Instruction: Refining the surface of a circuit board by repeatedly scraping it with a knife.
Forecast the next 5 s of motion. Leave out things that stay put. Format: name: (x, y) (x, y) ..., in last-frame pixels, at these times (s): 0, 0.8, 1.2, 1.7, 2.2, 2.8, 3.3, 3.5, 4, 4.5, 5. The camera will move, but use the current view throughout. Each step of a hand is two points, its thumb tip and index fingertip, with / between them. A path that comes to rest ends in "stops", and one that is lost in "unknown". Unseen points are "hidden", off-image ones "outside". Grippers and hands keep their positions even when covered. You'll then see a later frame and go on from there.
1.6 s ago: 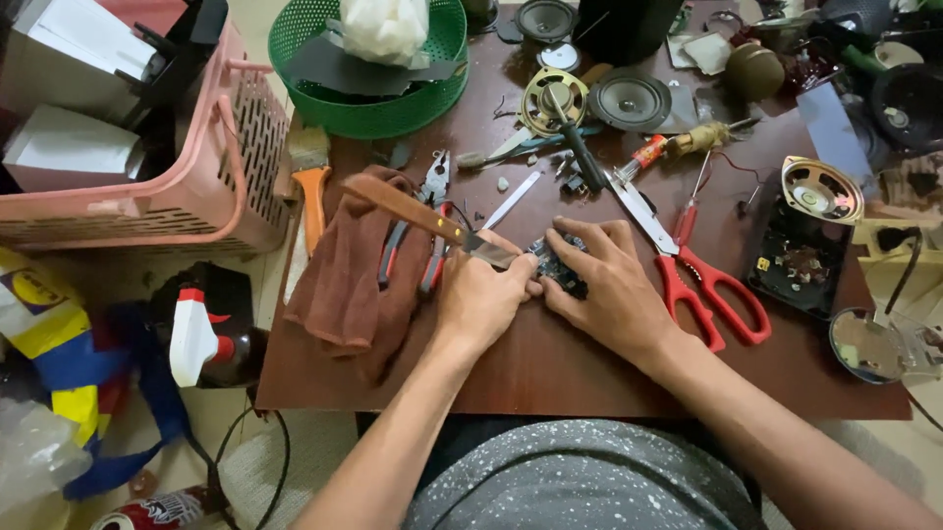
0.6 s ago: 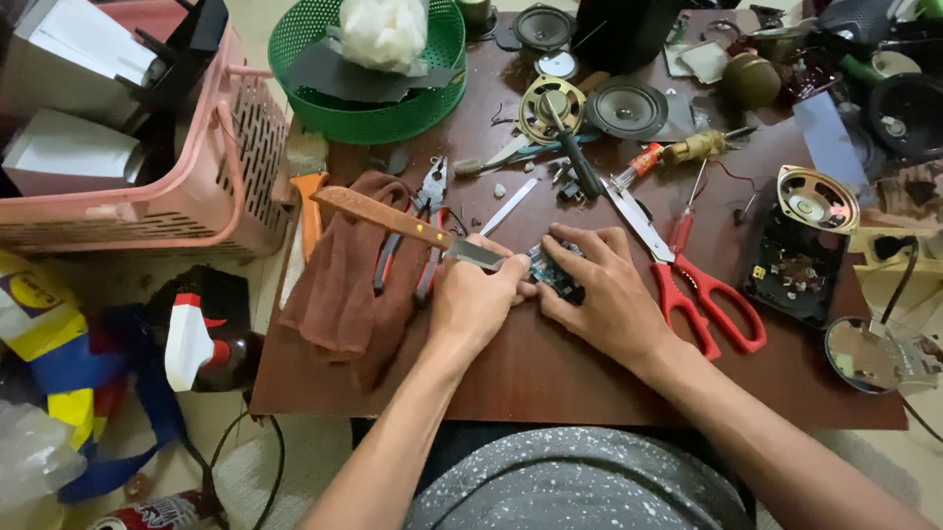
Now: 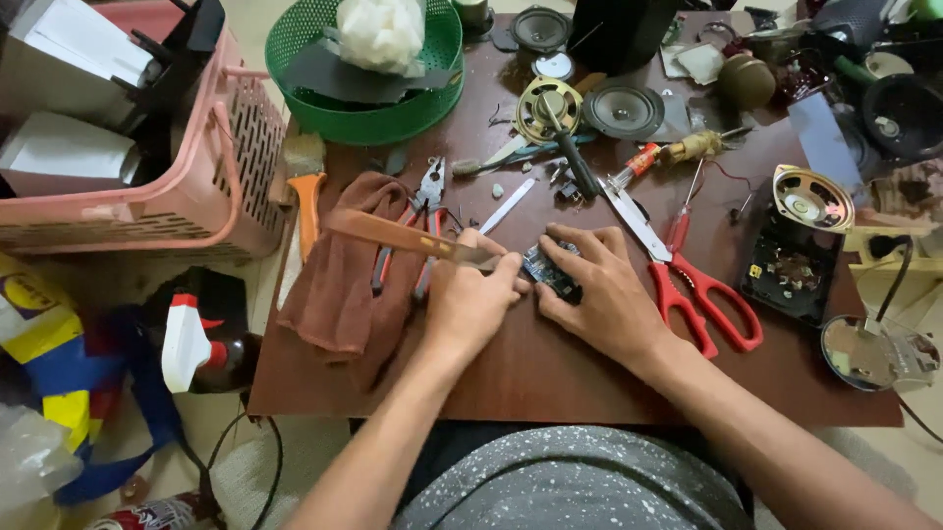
wooden-handled knife: (427, 244) (431, 239) (435, 239) (438, 243) (437, 248) (437, 251) (452, 271) (458, 291) (474, 345) (487, 354) (485, 352)
left hand: (516, 258)/(512, 257) (526, 265)/(519, 267) (526, 264)/(521, 267) (527, 264)/(520, 264) (523, 267)/(519, 267) (530, 275)/(524, 275) (531, 279)/(524, 279) (541, 293)/(535, 293) (533, 291)/(529, 292) stops

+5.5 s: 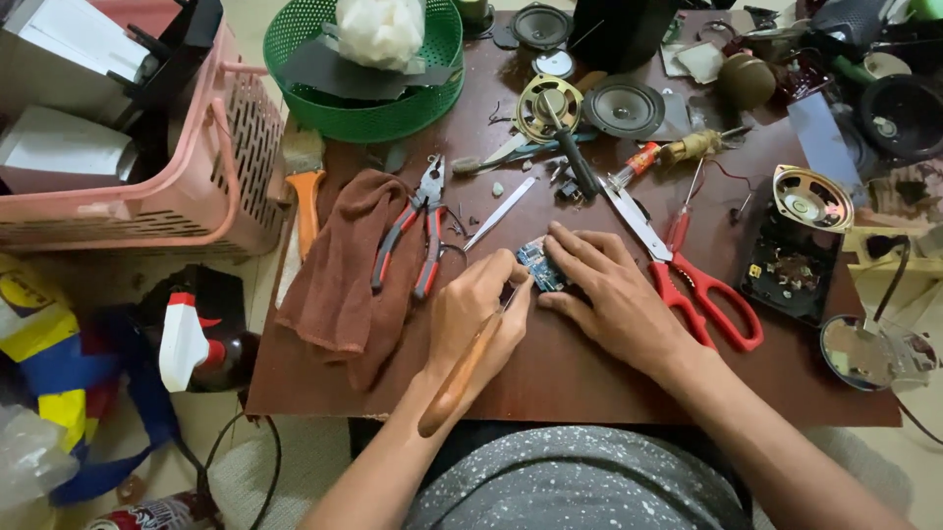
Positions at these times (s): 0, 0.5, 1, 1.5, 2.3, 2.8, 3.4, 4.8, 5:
wooden-handled knife: (480, 343) (476, 351) (479, 345) (486, 355) (479, 343) (522, 365) (525, 368) (517, 358) (510, 362)
left hand: (527, 284)/(523, 284) (526, 285)/(523, 288) (522, 278)/(520, 283) (525, 283)/(520, 288) (523, 279)/(519, 281) (521, 297)/(521, 297) (512, 304)/(528, 299) (539, 294)/(524, 292) (531, 289)/(524, 294)

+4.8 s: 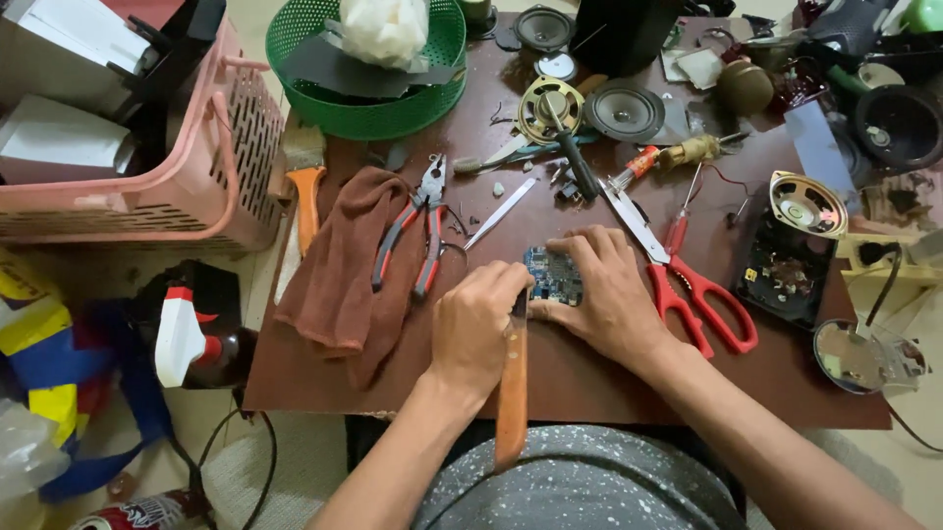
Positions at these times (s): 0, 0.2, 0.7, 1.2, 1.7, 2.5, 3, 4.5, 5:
wooden-handled knife: (516, 356) (509, 360) (513, 365) (517, 361) (521, 343) (451, 273) (458, 265) (442, 259) (446, 265)
left hand: (538, 293)/(523, 291) (531, 288)/(523, 293) (545, 302)/(523, 299) (544, 292)/(523, 294) (534, 283)/(526, 276) (525, 269)/(523, 266) (529, 273)/(535, 273) (519, 264)/(523, 263) (526, 265)/(524, 263)
right hand: (527, 310)/(548, 247) (526, 309)/(548, 246) (525, 310)/(549, 248) (528, 307)/(551, 245) (528, 304)/(555, 236) (516, 296)/(553, 253) stops

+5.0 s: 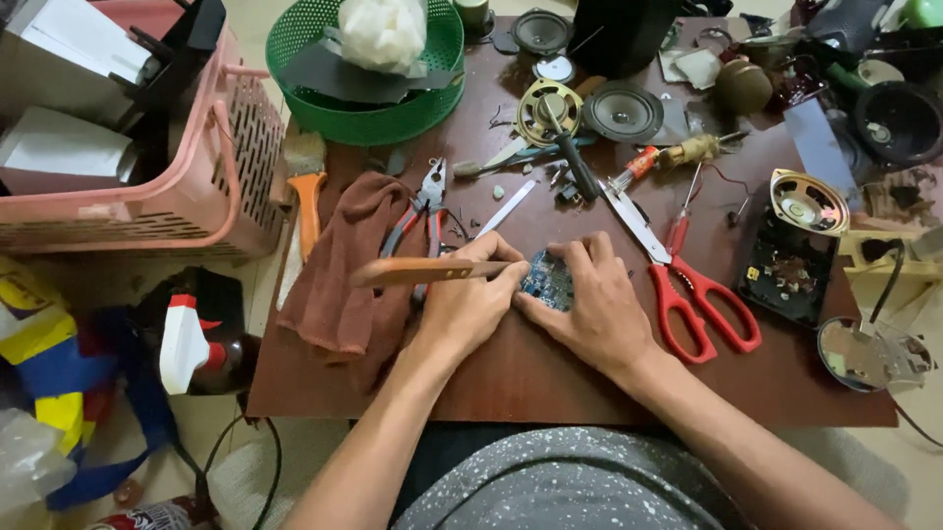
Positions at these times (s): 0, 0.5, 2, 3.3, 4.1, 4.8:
wooden-handled knife: (446, 269) (453, 276) (471, 300) (429, 250) (427, 260) (436, 233)
right hand: (518, 298)/(552, 250) (519, 297)/(551, 250) (523, 297)/(554, 250) (529, 304)/(532, 244) (530, 290)/(565, 240) (529, 292)/(561, 240)

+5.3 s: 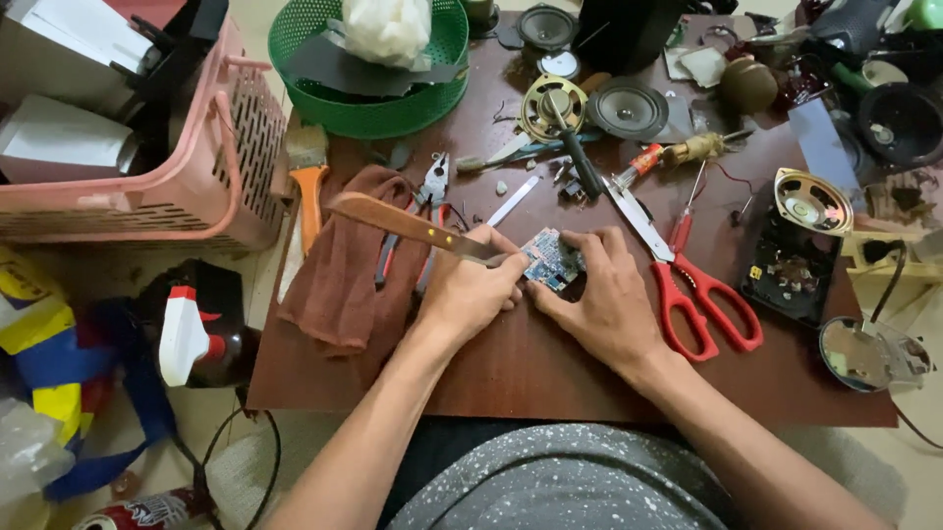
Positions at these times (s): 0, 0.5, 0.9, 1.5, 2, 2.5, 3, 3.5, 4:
wooden-handled knife: (435, 234) (401, 258) (409, 257) (436, 244) (462, 266) (517, 324) (521, 319) (536, 367) (526, 384)
small blue circuit board: (551, 261) (561, 248) (564, 246) (559, 246) (561, 248) (562, 248) (554, 248) (545, 253) (543, 257)
left hand: (525, 260)/(522, 261) (496, 214)/(490, 232) (500, 209)/(507, 234) (549, 245)/(539, 257) (537, 268)/(543, 258) (543, 283)/(543, 261) (505, 281)/(533, 246) (543, 319)/(561, 288) (533, 314)/(552, 296)
right hand: (532, 287)/(565, 235) (536, 264)/(589, 228) (544, 263)/(582, 226) (548, 271)/(549, 258) (565, 256)/(559, 255) (540, 280)/(588, 219) (549, 277)/(570, 225) (552, 286)/(563, 232) (551, 289)/(558, 229)

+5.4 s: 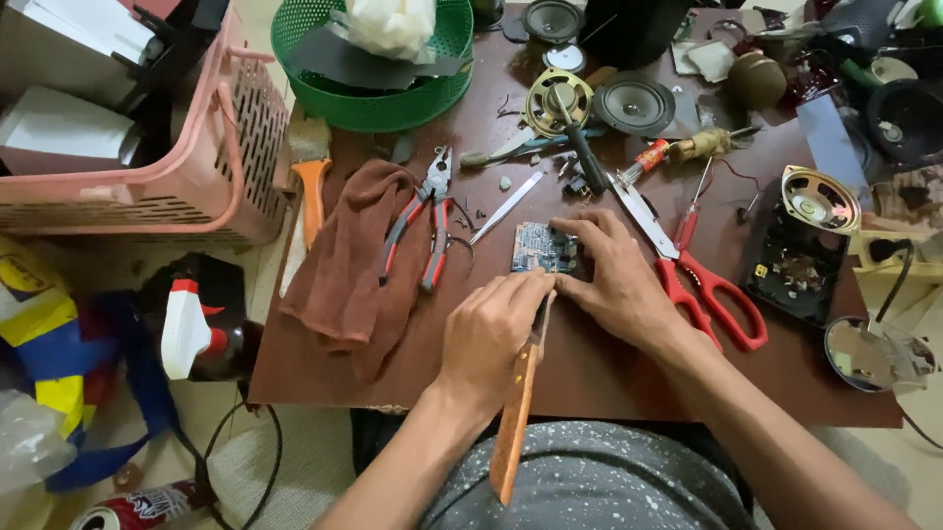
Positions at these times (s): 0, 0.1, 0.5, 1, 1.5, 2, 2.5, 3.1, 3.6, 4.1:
wooden-handled knife: (525, 375) (524, 376) (527, 374) (531, 370) (538, 375) (538, 377) (542, 380) (540, 370) (463, 322) (464, 328)
left hand: (539, 303)/(556, 286) (542, 302)/(554, 288) (550, 296)/(552, 291) (547, 295)/(553, 284) (549, 296)/(555, 288) (546, 296)/(555, 289) (540, 303)/(554, 289) (544, 293)/(547, 287) (517, 270)/(517, 268) (513, 275)/(517, 268)

